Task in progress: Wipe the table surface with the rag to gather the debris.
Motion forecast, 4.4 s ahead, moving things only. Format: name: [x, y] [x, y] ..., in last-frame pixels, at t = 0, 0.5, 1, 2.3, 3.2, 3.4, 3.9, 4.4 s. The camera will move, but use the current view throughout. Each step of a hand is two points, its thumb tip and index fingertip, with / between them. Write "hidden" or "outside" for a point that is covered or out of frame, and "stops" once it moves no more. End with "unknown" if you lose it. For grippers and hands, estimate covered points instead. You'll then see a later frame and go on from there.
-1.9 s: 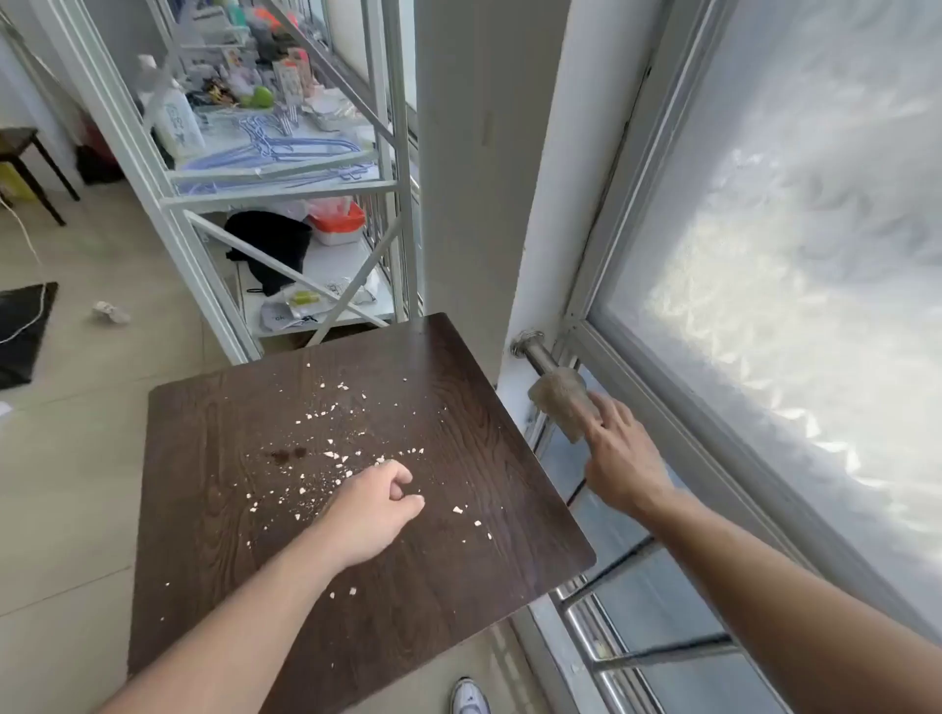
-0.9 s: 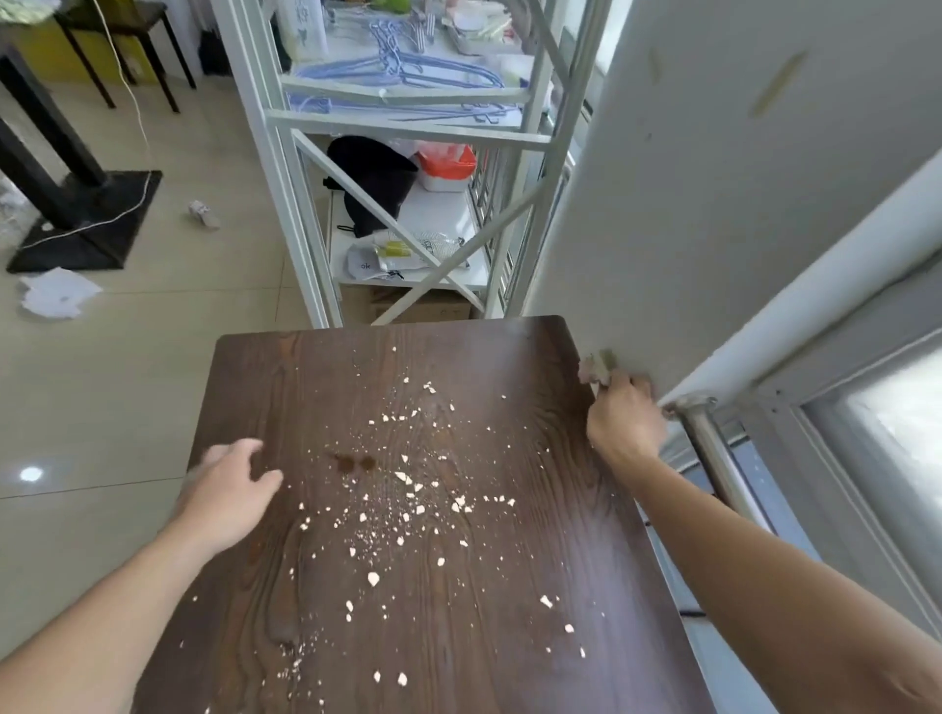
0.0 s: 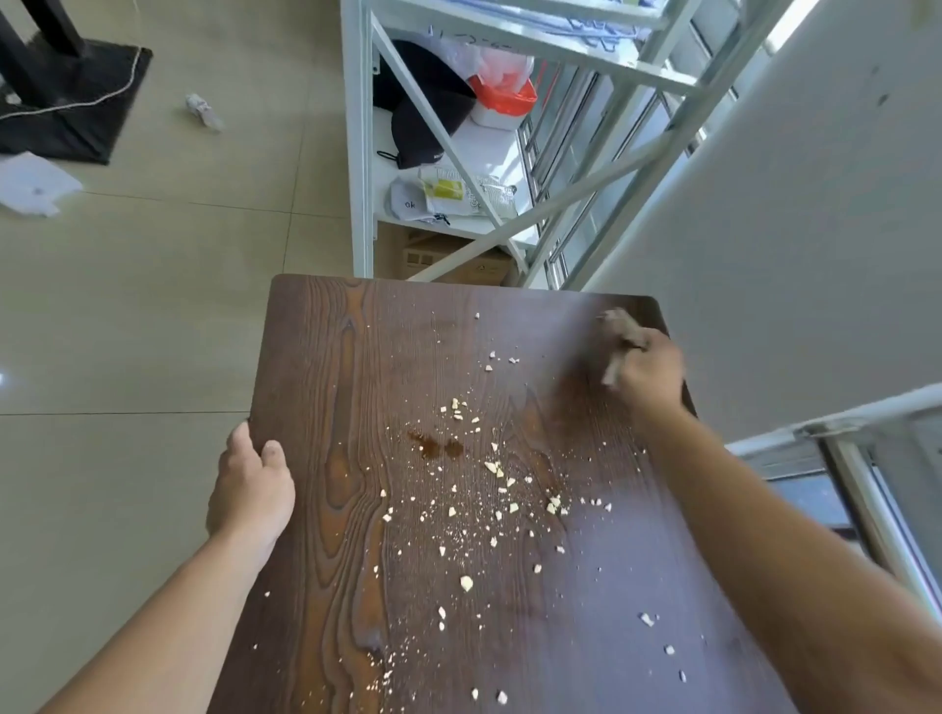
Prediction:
beige rag: [618, 342] [471, 315] [458, 299] [354, 462] [391, 513] [617, 529] [549, 555] [740, 644]
left hand: [262, 442]/[238, 424] [260, 441]/[234, 422] [258, 441]/[236, 421] [225, 583]/[221, 548] [220, 647]/[205, 615] [217, 653]/[210, 612] [220, 662]/[237, 619] [220, 666]/[237, 624]
right hand: [629, 371]/[610, 348] [488, 325]/[475, 316] [478, 288]/[455, 292] [389, 462]/[347, 454] [431, 519]/[386, 506] [621, 529]/[602, 500] [559, 594]/[541, 549] [749, 660]/[719, 603]

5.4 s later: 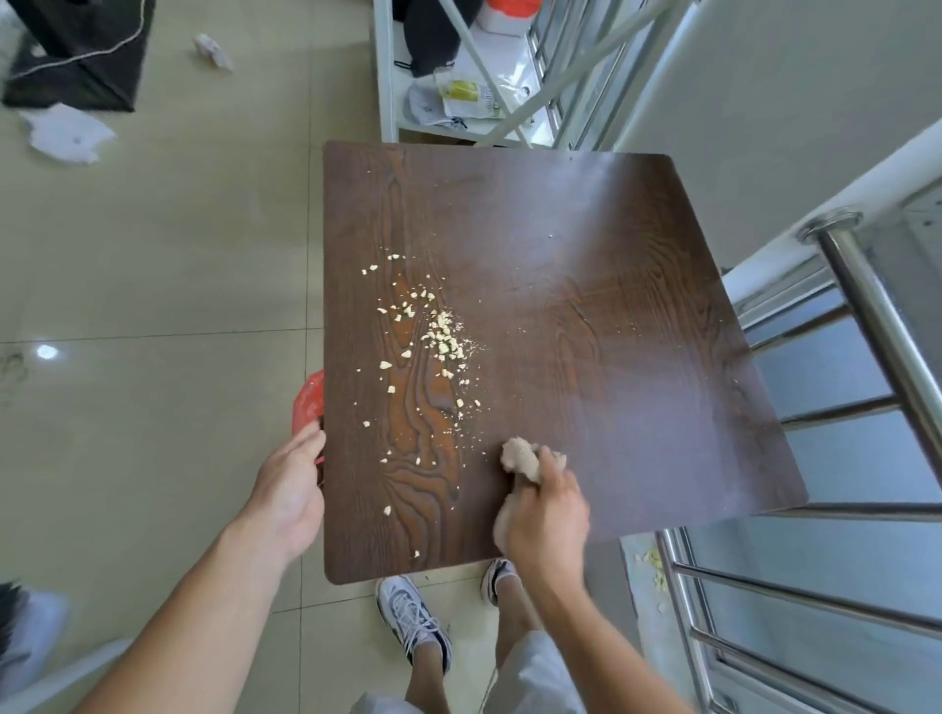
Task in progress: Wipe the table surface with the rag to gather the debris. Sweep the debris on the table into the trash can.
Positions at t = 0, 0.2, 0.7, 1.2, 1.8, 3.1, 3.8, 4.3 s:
beige rag: [521, 465] [458, 389] [449, 519] [467, 338] [514, 331] [588, 218] [439, 318] [385, 309]
left hand: [324, 436]/[343, 419] [346, 413]/[360, 401] [375, 410]/[395, 397] [397, 414]/[422, 413] [395, 400]/[404, 390] [391, 398]/[400, 387] [394, 421]/[405, 405] [394, 413]/[402, 396]
right hand: [530, 482]/[529, 456] [483, 380]/[473, 382] [472, 513]/[489, 496] [501, 331]/[502, 333] [536, 331]/[539, 324] [589, 198]/[555, 197] [453, 313]/[434, 301] [392, 296]/[373, 297]

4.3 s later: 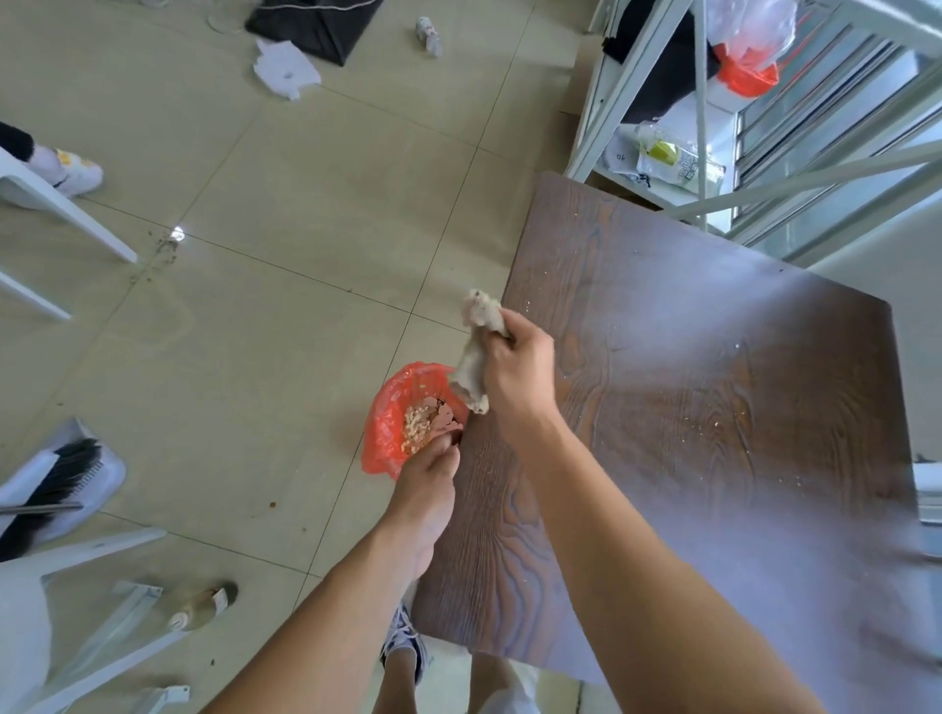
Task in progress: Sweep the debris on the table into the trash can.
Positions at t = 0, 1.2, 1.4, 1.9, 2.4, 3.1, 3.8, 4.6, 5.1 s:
beige rag: [477, 347] [489, 358] [459, 334] [437, 341] [544, 347] [760, 391] [746, 405] [781, 477] [786, 563]
left hand: [452, 450]/[462, 432] [452, 459]/[475, 452] [450, 453]/[460, 447] [436, 454]/[456, 441] [449, 448]/[478, 447] [439, 420]/[456, 419] [451, 392]/[446, 389] [465, 402]/[479, 402] [462, 421]/[492, 431]
right hand: [489, 336]/[469, 332] [502, 374]/[494, 355] [471, 349]/[460, 332] [464, 355]/[446, 336] [578, 341]/[563, 330] [723, 424]/[746, 404] [741, 455]/[730, 414] [760, 530]/[759, 480] [769, 623]/[772, 553]

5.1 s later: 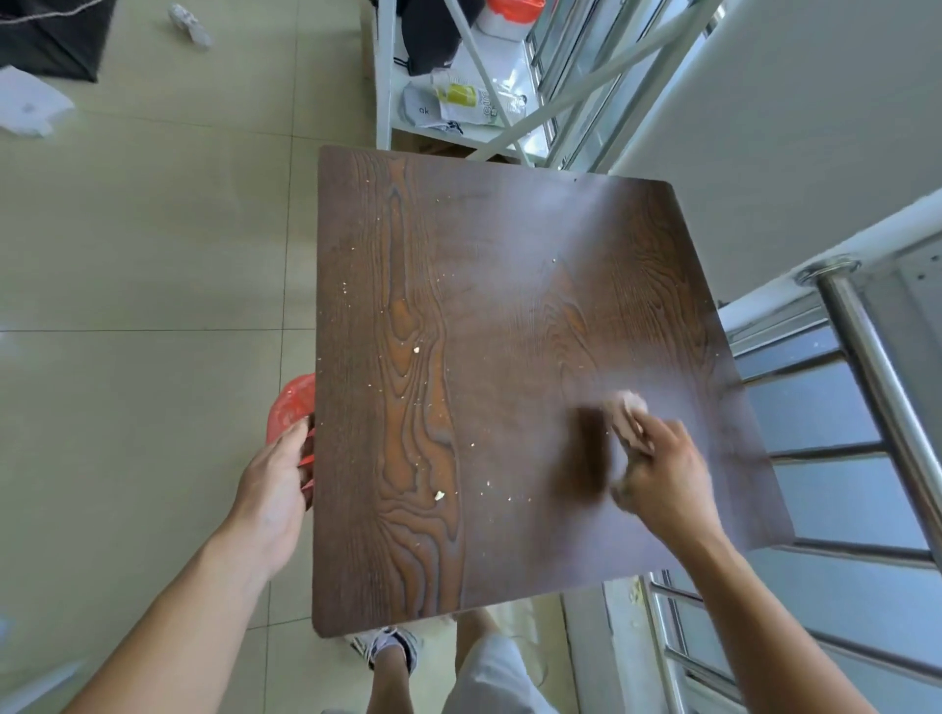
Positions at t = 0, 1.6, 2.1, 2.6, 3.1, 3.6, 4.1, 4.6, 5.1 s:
beige rag: [629, 430] hidden hidden [344, 261] [543, 231] [356, 311] [483, 369] [255, 361] [327, 315]

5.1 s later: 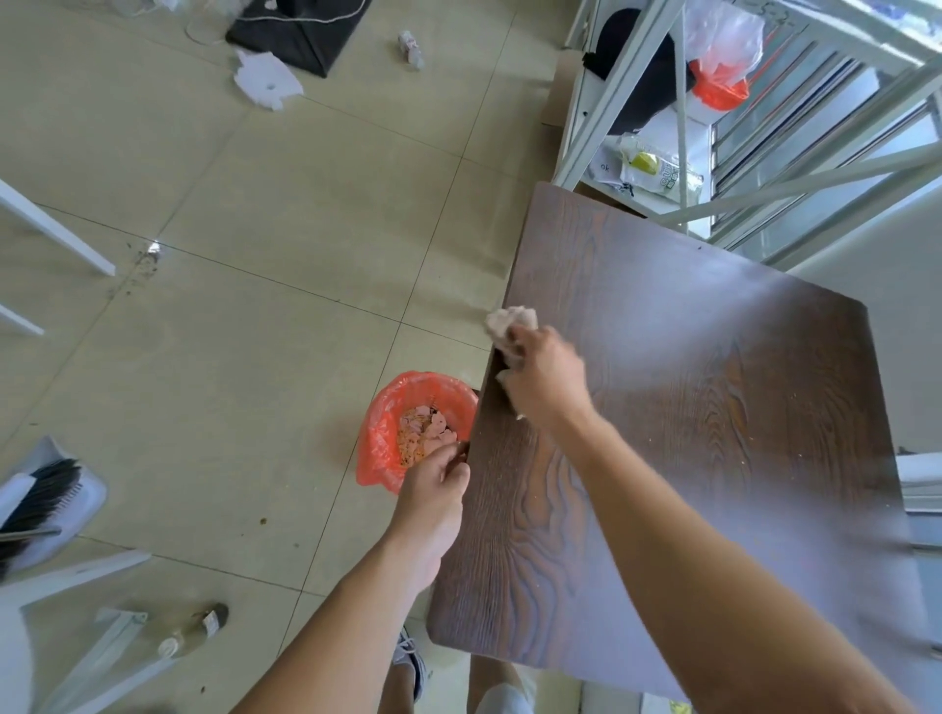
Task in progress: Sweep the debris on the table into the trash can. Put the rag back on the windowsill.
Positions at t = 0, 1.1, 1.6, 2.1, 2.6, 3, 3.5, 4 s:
beige rag: [511, 336] [443, 406] [465, 388] [480, 398] [673, 449] outside outside outside
left hand: [461, 468]/[488, 453] [455, 486]/[460, 474] [456, 487]/[475, 485] [446, 488]/[453, 476] [544, 451]/[546, 436] [863, 513]/[882, 509] outside outside
right hand: [521, 374]/[512, 348] [468, 373]/[476, 406] [496, 364]/[490, 389] [502, 379]/[486, 385] [693, 453]/[659, 414] outside outside outside

